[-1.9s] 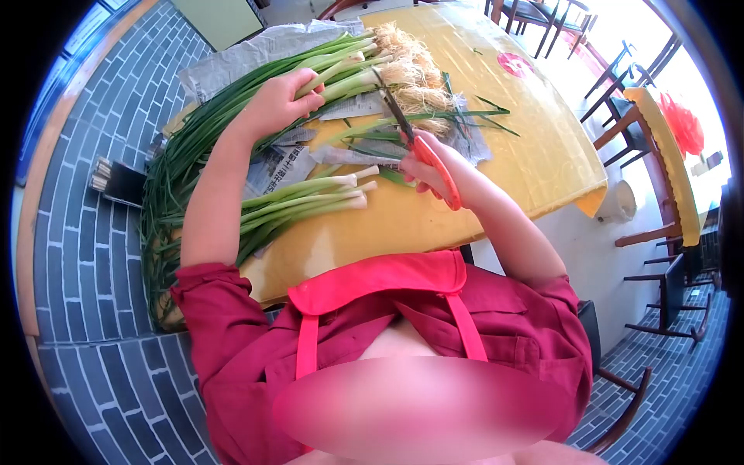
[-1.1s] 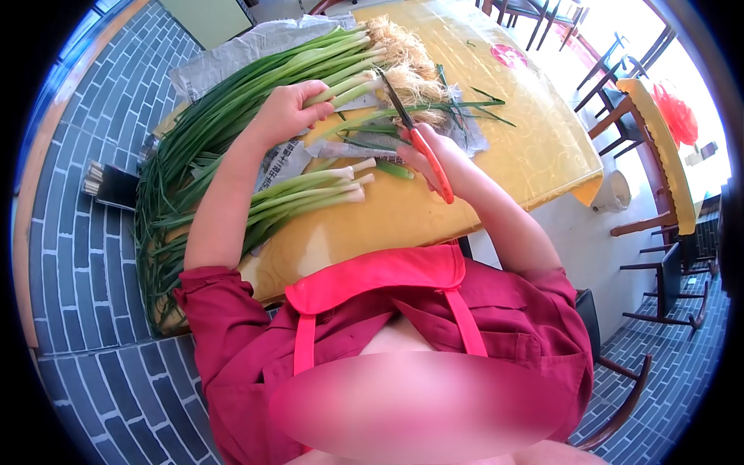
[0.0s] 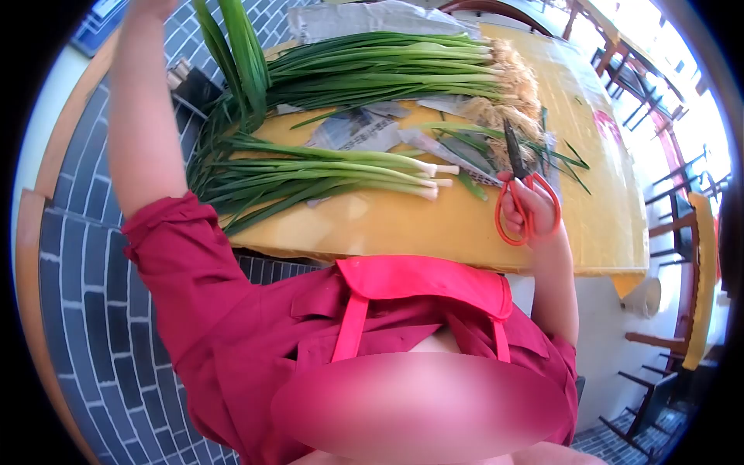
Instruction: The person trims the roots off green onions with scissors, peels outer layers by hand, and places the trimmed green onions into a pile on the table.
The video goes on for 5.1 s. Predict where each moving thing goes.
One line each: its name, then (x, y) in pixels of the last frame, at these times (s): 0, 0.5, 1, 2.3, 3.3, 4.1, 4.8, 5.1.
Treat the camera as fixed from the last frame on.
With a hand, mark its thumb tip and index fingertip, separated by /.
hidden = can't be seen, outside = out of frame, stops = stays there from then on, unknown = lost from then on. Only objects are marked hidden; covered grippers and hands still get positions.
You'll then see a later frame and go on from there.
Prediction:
red-handled scissors: (521, 180) (522, 183) hidden (526, 179) (531, 170) (530, 174) (579, 186) (596, 187)
small bunch of green onions: (238, 46) (114, 47) hidden (343, 147) hidden hidden hidden hidden
green onion: hidden hidden hidden (391, 50) (383, 90) (379, 97) (352, 57) (323, 32)

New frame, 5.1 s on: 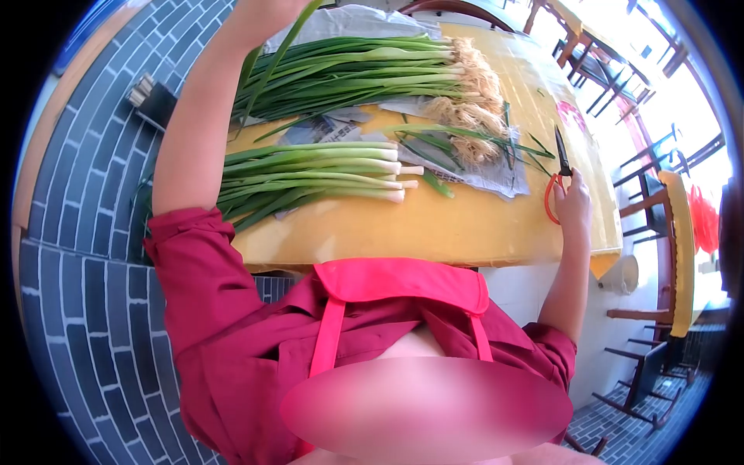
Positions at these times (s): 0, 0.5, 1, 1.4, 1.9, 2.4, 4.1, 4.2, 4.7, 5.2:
red-handled scissors: (564, 176) (570, 183) (570, 183) (570, 183) (570, 183) (570, 183) (570, 183) (570, 183) (573, 175) (484, 163)
green onion: (285, 41) (378, 82) (337, 77) (254, 32) (281, 156) (292, 146) hidden hidden hidden hidden
long outer onion leaf: hidden hidden (390, 134) (436, 131) (447, 124) (427, 115) (490, 132) stops
green onion: hidden hidden hidden hidden hidden hidden (175, 29) (274, 34) (313, 110) (319, 106)
left hand: outside (420, 65)/(427, 46) (383, 71)/(394, 60) (287, 32)/(301, 19) (334, 161)/(344, 147) (365, 100)/(374, 89) outside (345, 0)/(345, 2) (370, 103)/(368, 99) (376, 96)/(373, 90)
right hand: (557, 185)/(572, 170) (460, 112)/(464, 84) (469, 100)/(470, 97) (529, 104)/(525, 107) (537, 108)/(531, 112) (509, 114)/(513, 119) (566, 195)/(576, 185) (569, 195)/(580, 186) (569, 192)/(582, 172) (483, 176)/(469, 182)

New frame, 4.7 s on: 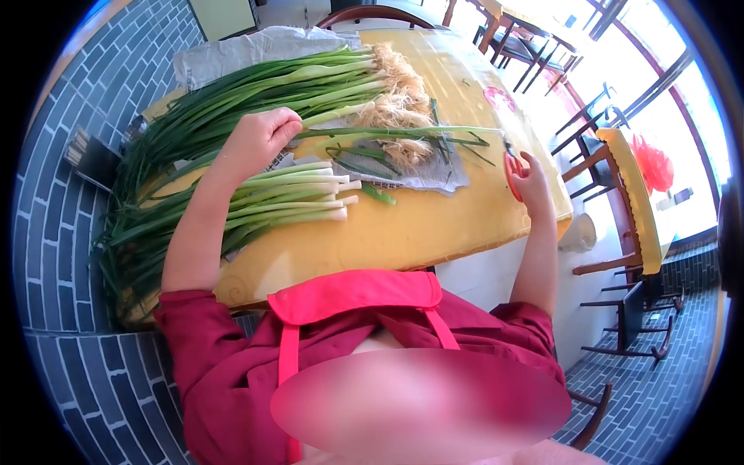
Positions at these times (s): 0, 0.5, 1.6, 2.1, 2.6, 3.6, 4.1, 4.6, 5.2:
red-handled scissors: (510, 159) (419, 174) (416, 165) (415, 166) (425, 176) (409, 168) (411, 159) (392, 159) (318, 167)
green onion: (244, 145) (249, 140) (265, 155) (269, 161) (269, 158) (234, 199) (234, 199) (234, 199) hidden
left hand: (298, 128)/(296, 124) (303, 120)/(300, 114) (318, 142)/(317, 134) (324, 152)/(324, 142) (321, 152)/(320, 143) (276, 213)/(285, 180) (280, 217)/(289, 187) (278, 219)/(289, 192) (276, 223)/(285, 201)
right hand: (509, 172)/(519, 151) (421, 179)/(408, 187) (411, 165)/(401, 182) (409, 164)/(401, 184) (422, 170)/(411, 189) (412, 178)/(403, 152) (418, 183)/(401, 152) (395, 176)/(379, 150) (325, 184)/(314, 164)

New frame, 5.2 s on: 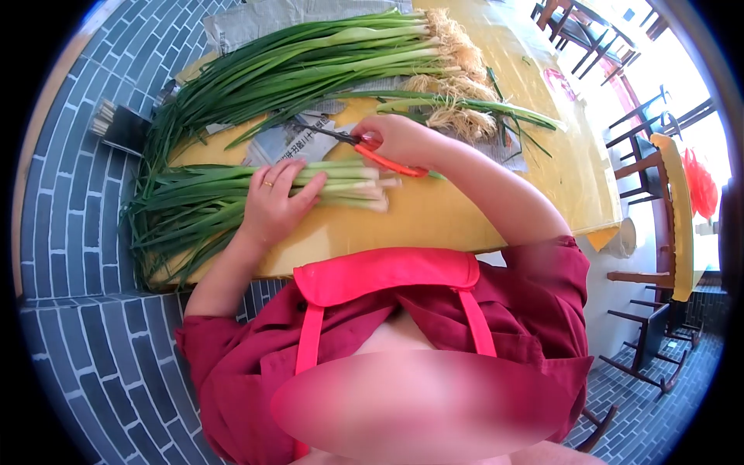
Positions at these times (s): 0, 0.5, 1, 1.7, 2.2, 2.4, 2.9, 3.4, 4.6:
red-handled scissors: (358, 143) (410, 118) (490, 106) (484, 108) (485, 113) (481, 116) (478, 133) (530, 142) (537, 145)
green onion: hidden hidden hidden (305, 37) (302, 77) (302, 87) (311, 106) (311, 98) (322, 107)
left hand: (311, 196)/(321, 175) (309, 191)/(319, 161) (366, 74)/(374, 55) (369, 24)/(383, 9) (379, 61)/(397, 44) (381, 75)/(394, 59) (383, 98)/(398, 81) (369, 92)/(384, 66) (390, 108)/(402, 84)
right hand: (366, 158)/(356, 135) (410, 130)/(405, 108) (486, 117)/(490, 97) (470, 120)/(476, 104) (478, 111)/(480, 134) (475, 113)/(475, 135) (473, 128)/(472, 156) (528, 153)/(536, 136) (462, 96)/(456, 85)

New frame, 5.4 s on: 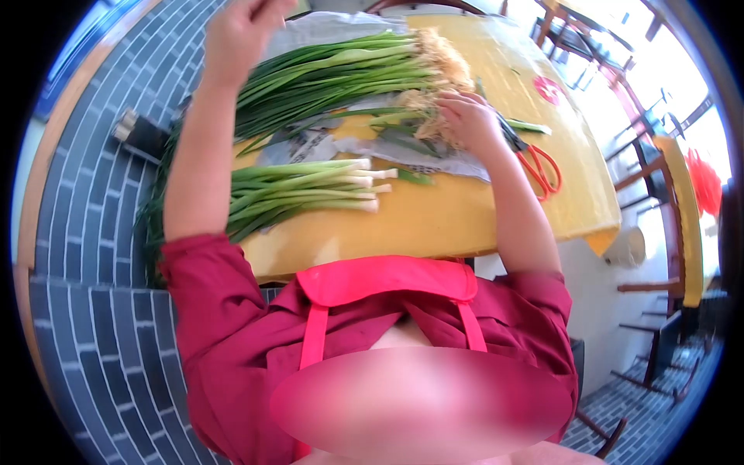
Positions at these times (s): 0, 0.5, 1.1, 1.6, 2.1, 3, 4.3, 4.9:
red-handled scissors: (522, 149) (522, 149) (522, 149) (522, 149) (522, 149) (522, 149) (552, 147) (461, 138)
green onion: (244, 46) (202, 37) hidden (266, 172) (266, 172) (266, 172) hidden hidden
green onion: hidden hidden hidden hidden (313, 82) (279, 85) (292, 123) (292, 127)
right hand: (445, 111)/(439, 101) (452, 111)/(442, 93) (452, 110)/(443, 100) (449, 111)/(446, 102) (450, 107)/(447, 98) (411, 81)/(413, 68) (539, 168)/(543, 146) (451, 138)/(459, 156)

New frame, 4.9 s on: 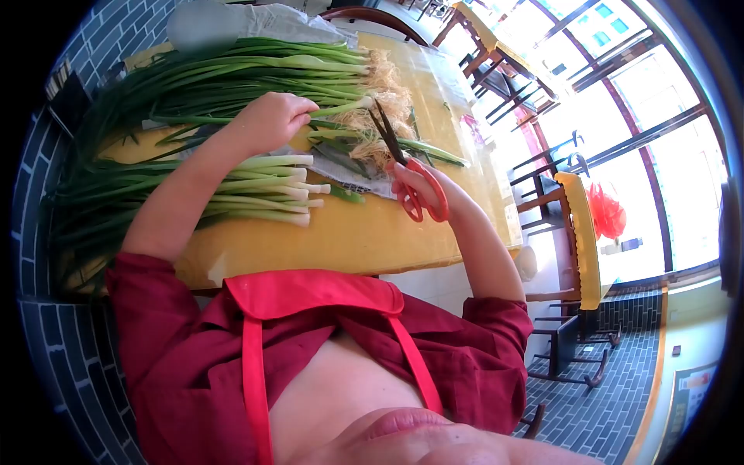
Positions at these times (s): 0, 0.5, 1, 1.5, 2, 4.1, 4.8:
green onion: (238, 122) (235, 133) (232, 132) (214, 106) hidden (223, 167) (223, 167)
left hand: (306, 118)/(313, 109) (310, 125)/(323, 114) (306, 130)/(322, 116) (294, 83)/(310, 70) unknown

